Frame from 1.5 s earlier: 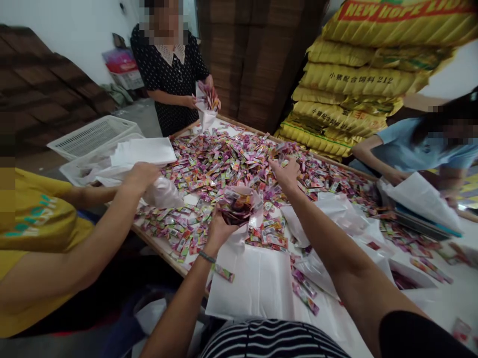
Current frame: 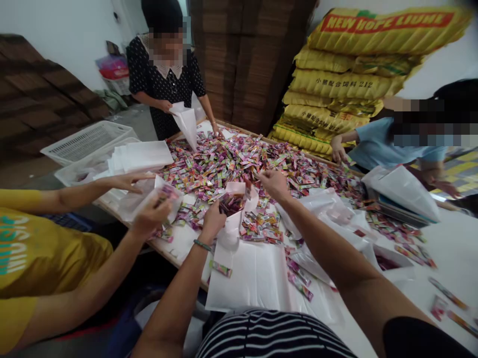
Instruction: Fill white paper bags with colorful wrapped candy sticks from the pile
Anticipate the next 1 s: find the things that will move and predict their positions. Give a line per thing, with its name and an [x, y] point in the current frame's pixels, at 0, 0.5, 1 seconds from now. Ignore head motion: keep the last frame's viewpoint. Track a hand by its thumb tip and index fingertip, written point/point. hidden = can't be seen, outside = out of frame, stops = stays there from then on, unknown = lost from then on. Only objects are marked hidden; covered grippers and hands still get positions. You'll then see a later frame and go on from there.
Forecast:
white paper bag: [235, 211] [229, 219] [233, 215]
left hand: [223, 219]/[221, 202] [217, 233]/[214, 210] [216, 227]/[211, 201]
right hand: [255, 175]/[259, 184] [249, 185]/[251, 185] [246, 196]/[255, 208]

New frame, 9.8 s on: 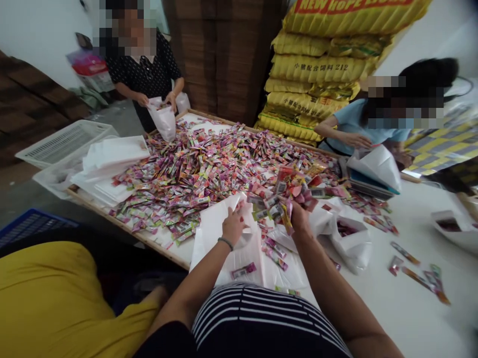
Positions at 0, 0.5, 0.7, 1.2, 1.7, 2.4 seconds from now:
white paper bag: [223, 221] [228, 217] [227, 211] [232, 206] [237, 202] [241, 201]
handful of wrapped candy sticks: hidden [271, 194] [261, 194] [245, 190] [238, 208] [239, 205]
left hand: [248, 226]/[239, 210] [251, 219]/[242, 194] [250, 215]/[243, 191] [237, 211]/[230, 184] [232, 213]/[229, 188] [232, 212]/[234, 187]

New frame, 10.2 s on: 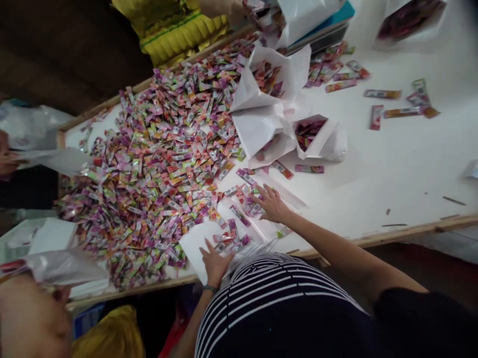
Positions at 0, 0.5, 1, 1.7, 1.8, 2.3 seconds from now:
left hand: [233, 251]/[206, 241] [229, 241]/[231, 233] [205, 221]/[201, 221] [234, 231]/[230, 226] [236, 228]/[231, 226] [233, 238]/[230, 224]
right hand: [262, 217]/[251, 197] [259, 204]/[257, 201] [220, 215]/[220, 205] [246, 228]/[235, 225] [248, 227]/[244, 226] [227, 215]/[223, 212]

